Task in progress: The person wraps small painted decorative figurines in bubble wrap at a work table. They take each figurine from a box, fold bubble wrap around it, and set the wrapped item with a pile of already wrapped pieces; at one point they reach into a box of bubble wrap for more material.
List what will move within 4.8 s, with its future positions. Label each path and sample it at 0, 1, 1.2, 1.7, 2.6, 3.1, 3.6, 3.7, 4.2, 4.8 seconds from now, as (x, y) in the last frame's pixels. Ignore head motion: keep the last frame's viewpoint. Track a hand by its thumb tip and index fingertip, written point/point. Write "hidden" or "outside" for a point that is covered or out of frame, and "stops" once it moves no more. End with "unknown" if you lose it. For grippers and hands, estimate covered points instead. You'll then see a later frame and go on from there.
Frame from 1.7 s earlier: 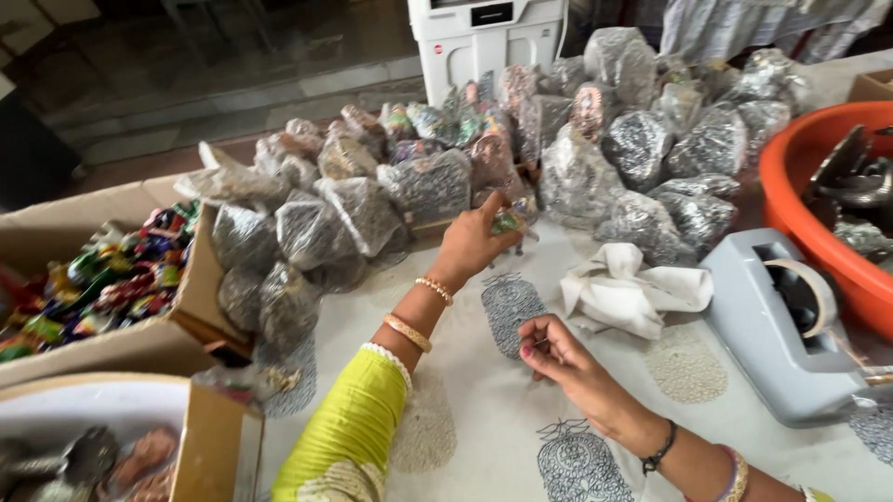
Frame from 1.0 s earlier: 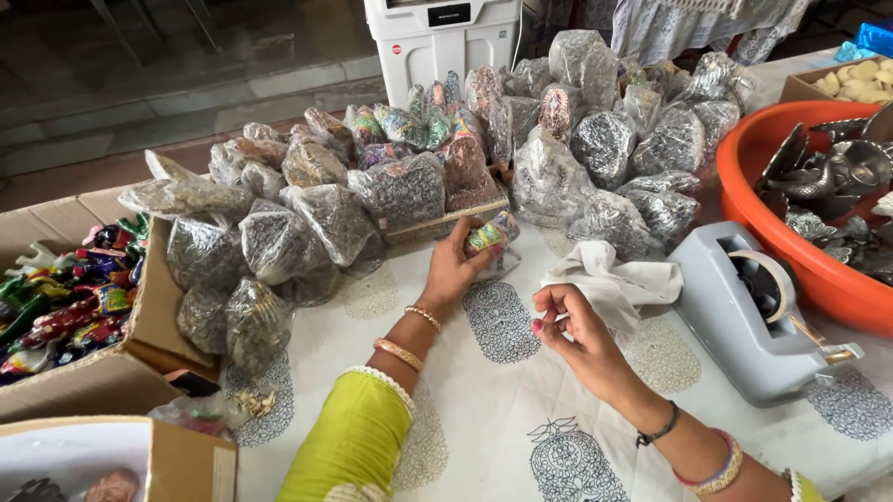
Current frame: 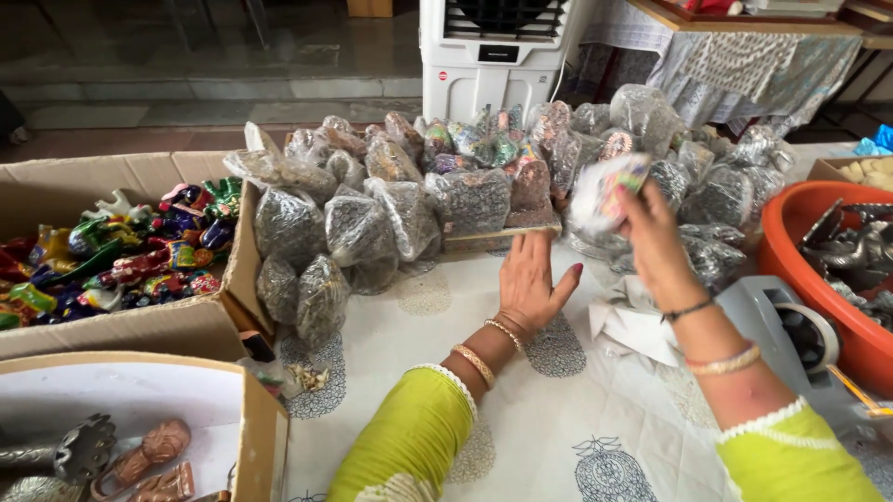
small green painted figurine in bubble wrap: (611, 191) (519, 100) (518, 103) (446, 113) (394, 132) (398, 148) stops
left hand: (582, 271)/(557, 237) (558, 292)/(552, 274) (557, 292)/(552, 275) (558, 291)/(555, 274) (564, 271)/(562, 253) (562, 280)/(559, 261) (550, 292)/(548, 279) (553, 295)/(548, 274) (555, 321)/(539, 283) (543, 351)/(526, 301)
right hand: (618, 191)/(613, 176) (506, 112)/(520, 86) (507, 117)/(519, 92) (434, 121)/(435, 90) (383, 137)/(383, 116) (408, 132)/(404, 105) (508, 323)/(494, 306) (537, 380)/(533, 369) (541, 381)/(544, 376) (592, 432)/(583, 406)

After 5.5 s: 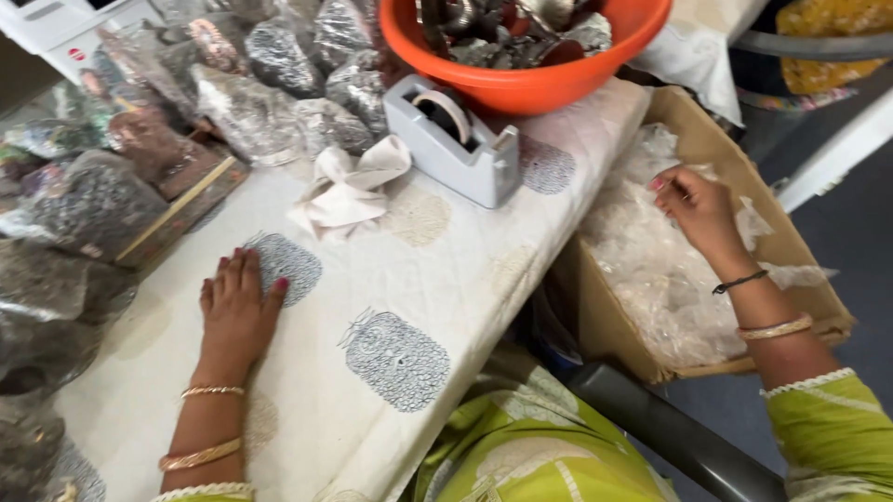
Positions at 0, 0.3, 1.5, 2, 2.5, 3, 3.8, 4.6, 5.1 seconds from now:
clear bubble wrap sheet: hidden hidden hidden hidden hidden hidden hidden (632, 247) (515, 226)
left hand: (283, 281)/(249, 250) (281, 283)/(249, 251) (281, 281)/(250, 250) (279, 277)/(249, 247) (278, 283)/(248, 251) (278, 284)/(249, 253) (275, 283)/(244, 250) (612, 298)/(601, 224) (486, 226)/(491, 212)
right hand: (658, 192)/(651, 190) (629, 275)/(622, 247) (593, 284)/(583, 264) (663, 210)/(684, 206) (696, 220)/(690, 217) (693, 219)/(703, 206) (643, 326)/(625, 298) (676, 246)/(673, 215) (619, 274)/(617, 267)

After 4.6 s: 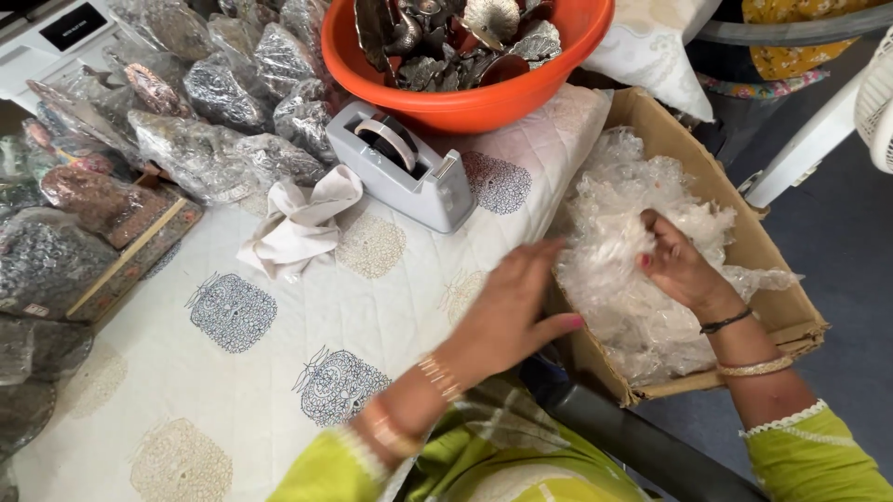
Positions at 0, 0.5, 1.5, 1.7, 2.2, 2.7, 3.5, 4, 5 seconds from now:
clear bubble wrap sheet: (603, 257) (473, 250) (129, 261) (164, 280) (153, 289) (151, 299) (162, 315) (144, 314) (174, 308)
left hand: (572, 319)/(554, 244) (443, 252)/(449, 237) (138, 316)/(110, 280) (128, 307)/(118, 281) (81, 333)/(81, 324) (84, 344)/(63, 317) (97, 326)/(81, 320) (64, 337)/(56, 326) (99, 323)/(85, 314)
right hand: (645, 254)/(641, 222) (591, 285)/(589, 279) (130, 235)/(150, 224) (146, 275)/(149, 259) (165, 252)/(154, 242) (156, 267)/(133, 258) (131, 295)/(117, 291) (141, 261)/(136, 260) (141, 275)/(126, 271)

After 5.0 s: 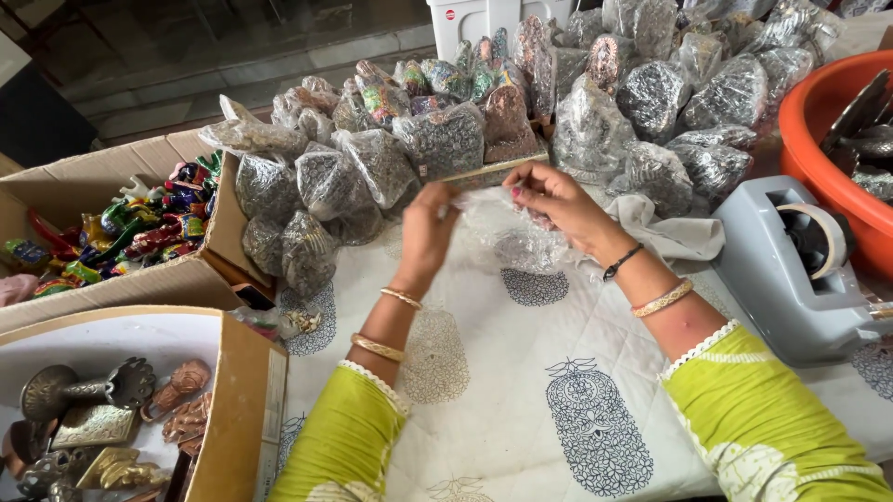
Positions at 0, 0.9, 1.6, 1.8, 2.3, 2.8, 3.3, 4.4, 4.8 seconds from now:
clear bubble wrap sheet: (508, 231) (498, 235) (469, 250) (491, 274) (469, 238) (466, 224) (485, 229) (499, 231) (497, 246)
left hand: (463, 203)/(461, 191) (488, 200)/(482, 164) (370, 173)/(380, 175) (493, 191)/(472, 172) (465, 192)/(459, 191) (421, 176)/(423, 177) (426, 191)/(434, 189) (475, 235)/(464, 167) (481, 250)/(496, 181)
right hand: (516, 195)/(509, 184) (505, 219)/(504, 213) (524, 183)/(524, 182) (504, 208)/(511, 203) (513, 200)/(505, 173) (518, 200)/(517, 175) (554, 161)/(542, 165) (553, 169)/(559, 164) (499, 217)/(506, 158)

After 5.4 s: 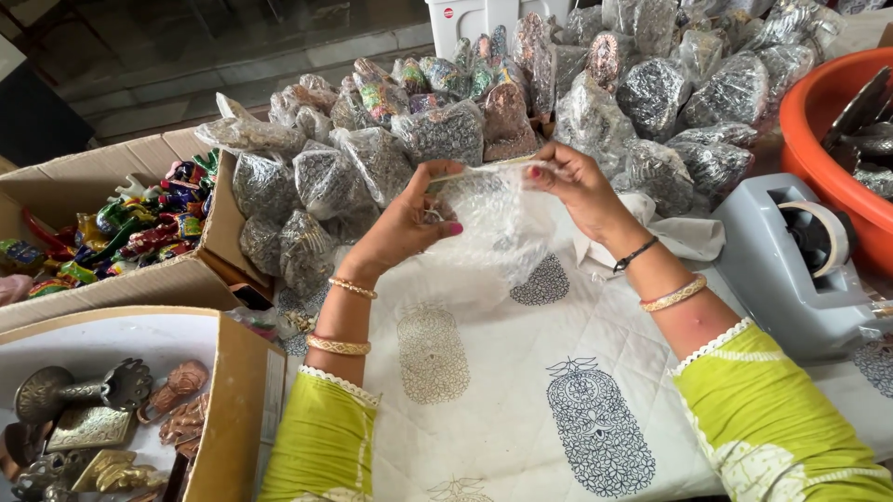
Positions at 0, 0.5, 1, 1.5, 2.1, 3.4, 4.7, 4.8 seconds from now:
clear bubble wrap sheet: (486, 234) (480, 214) (468, 198) (457, 199) (470, 250) (473, 248) (477, 256) (478, 254)
left hand: (463, 229)/(459, 171) (404, 193)/(408, 188) (384, 188)/(386, 188) (370, 154)/(373, 154) (417, 215)/(394, 220) (483, 290)/(474, 270) (449, 320)/(465, 239) (447, 323)/(465, 240)
right hand: (533, 177)/(534, 173) (566, 145)/(565, 148) (544, 165)/(551, 172) (552, 163)/(545, 162) (537, 210)/(549, 206) (505, 257)/(494, 214) (542, 270)/(518, 206) (537, 256)/(519, 199)

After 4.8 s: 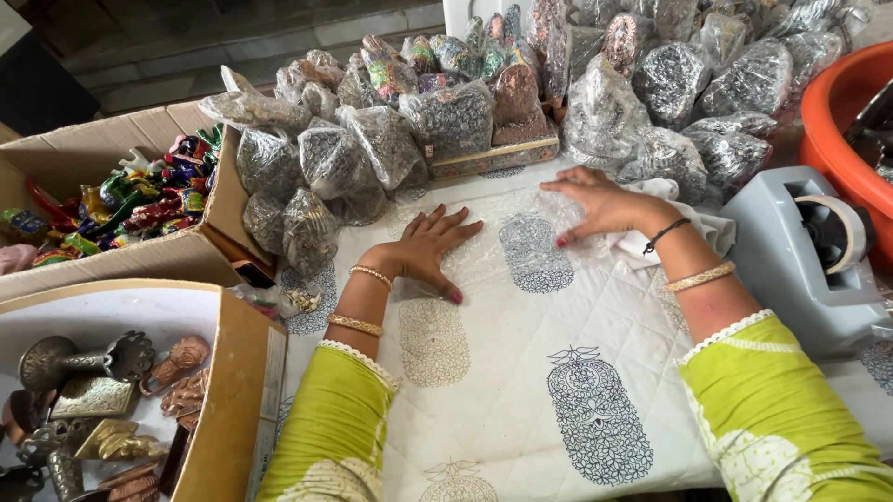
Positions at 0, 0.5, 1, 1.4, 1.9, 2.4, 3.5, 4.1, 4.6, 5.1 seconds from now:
clear bubble wrap sheet: (498, 237) (470, 245) (452, 247) stops
left hand: (460, 307)/(481, 224) (448, 311)/(471, 224) (450, 299)/(470, 225) (435, 51)/(436, 54) (223, 197)/(201, 189) (229, 204)/(217, 208) (145, 172)/(144, 185) (119, 150)/(102, 155) outside (29, 194)/(26, 181)
right hand: (554, 244)/(538, 185) (483, 262)/(478, 212) (495, 240)/(489, 201) (498, 244)/(493, 207) (500, 242)/(495, 205) (498, 241)/(494, 205) (502, 244)/(497, 208) (505, 245)/(500, 209) (506, 250)/(501, 213) (502, 254)/(497, 215)

